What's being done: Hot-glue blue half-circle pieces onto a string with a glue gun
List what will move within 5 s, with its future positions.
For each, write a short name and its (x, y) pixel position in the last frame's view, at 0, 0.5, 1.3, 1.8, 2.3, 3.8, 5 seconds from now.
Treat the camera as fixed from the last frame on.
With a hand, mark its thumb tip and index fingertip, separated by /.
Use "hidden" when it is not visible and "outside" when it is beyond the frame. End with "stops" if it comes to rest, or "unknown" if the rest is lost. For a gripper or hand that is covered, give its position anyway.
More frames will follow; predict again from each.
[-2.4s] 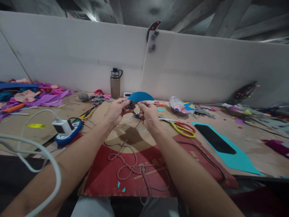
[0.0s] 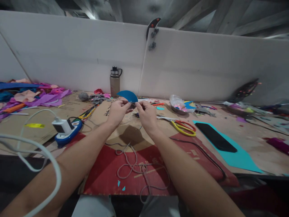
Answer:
blue half-circle piece with grey disc: (129, 97) (135, 99) (119, 94) (116, 92) (117, 91) (121, 95) (120, 95)
blue hot glue gun: (137, 115) (137, 115) (137, 115) (137, 115) (146, 117) (142, 103) (143, 103)
left hand: (133, 102)/(131, 104) (134, 106)/(135, 108) (124, 99)/(121, 101) (121, 97)/(118, 99) (122, 96)/(119, 99) (125, 102)/(124, 104) (125, 100)/(124, 103)
right hand: (137, 102)/(136, 106) (137, 104)/(136, 105) (135, 107)/(135, 110) (140, 106)/(138, 109) (146, 122)/(147, 121) (138, 111)/(139, 112) (138, 110)/(141, 113)

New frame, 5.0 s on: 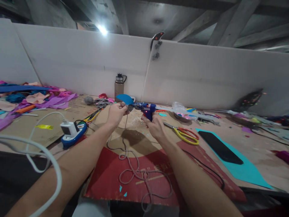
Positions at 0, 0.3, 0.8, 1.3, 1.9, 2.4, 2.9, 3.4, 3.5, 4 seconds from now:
blue hot glue gun: (147, 109) (148, 109) (146, 109) (147, 109) (150, 108) (145, 109) (145, 110) (149, 109) (149, 109) (149, 116)
right hand: (142, 116)/(145, 118) (143, 116)/(145, 118) (141, 117)/(144, 118) (144, 116)/(144, 114) (146, 115)/(147, 111) (141, 117)/(142, 115) (142, 117)/(142, 115) (144, 116)/(145, 115) (144, 115)/(146, 116) (147, 120)/(151, 121)

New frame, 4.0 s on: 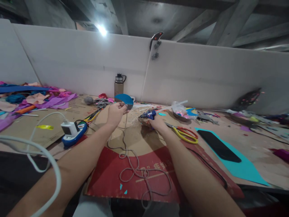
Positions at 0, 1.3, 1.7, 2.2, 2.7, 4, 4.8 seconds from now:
blue half-circle piece with grey disc: (125, 99) (132, 103) (132, 103) (134, 102) (135, 101) (137, 105) (144, 106)
blue hot glue gun: (149, 116) hidden hidden hidden hidden hidden (157, 122)
left hand: (129, 104)/(127, 106) (135, 108)/(132, 109) (134, 109)/(131, 109) (134, 108)/(133, 107) (135, 107)/(135, 107) (143, 116)/(138, 111) (138, 109)/(137, 110)
right hand: (147, 119)/(151, 120) (142, 108)/(142, 110) (142, 108)/(139, 109) (142, 108)/(145, 110) (143, 108)/(145, 110) (140, 110)/(139, 112) (140, 109)/(138, 110)

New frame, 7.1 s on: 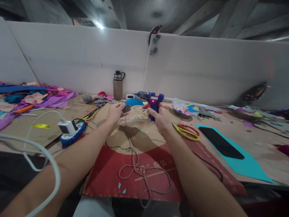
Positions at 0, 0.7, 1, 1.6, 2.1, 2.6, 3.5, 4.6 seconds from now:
blue half-circle piece with grey disc: (132, 103) (130, 103) (130, 104) (130, 102) (131, 101) (130, 99) (128, 97) (133, 99)
blue hot glue gun: (152, 99) (143, 105) (142, 105) (142, 105) (142, 106) (143, 106) (146, 105) (154, 121)
left hand: (126, 104)/(126, 106) (127, 103)/(127, 105) (127, 104)/(128, 105) (127, 103)/(128, 106) (127, 103)/(127, 105) (125, 101)/(124, 103) (121, 100)/(121, 101) (126, 101)/(126, 101)
right hand: (148, 109)/(148, 104) (142, 113)/(141, 106) (141, 113)/(141, 105) (142, 114)/(141, 107) (142, 114)/(141, 108) (142, 113)/(142, 107) (145, 113)/(146, 108) (128, 106)/(130, 105)

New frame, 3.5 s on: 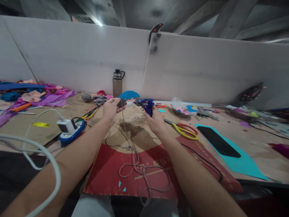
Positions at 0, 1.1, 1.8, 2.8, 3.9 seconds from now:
blue half-circle piece with grey disc: (128, 96) (133, 98) (136, 99) (139, 99) (130, 103)
blue hot glue gun: (146, 104) (154, 120) stops
left hand: (121, 99)/(121, 100) (126, 100)/(126, 100) (128, 100)/(126, 101) (128, 102)/(130, 101) (137, 108)/(138, 109)
right hand: (145, 112)/(146, 107) (128, 105)/(130, 104) (137, 103)/(137, 105) (138, 103)/(140, 105) (135, 107)/(134, 107)

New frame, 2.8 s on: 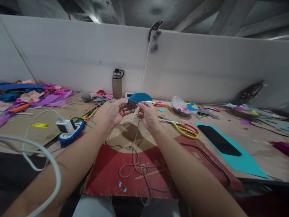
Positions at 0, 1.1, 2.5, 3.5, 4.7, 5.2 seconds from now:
blue half-circle piece with grey disc: (139, 98) (130, 103) (127, 99) (112, 91) (123, 94) (124, 95)
grey string: (136, 163) (136, 164) (136, 163) (129, 164) stops
blue hot glue gun: (154, 119) (154, 119) (154, 119) (154, 119) (147, 103) (145, 103)
left hand: (128, 102)/(130, 100) (137, 107)/(138, 108) (130, 104)/(127, 105) (115, 96)/(113, 97) (127, 100)/(125, 103) (128, 100)/(126, 103)
right hand: (138, 103)/(139, 105) (135, 106)/(134, 106) (134, 107)/(134, 108) (145, 110)/(146, 121) (143, 111)/(142, 108) (141, 112)/(141, 108)

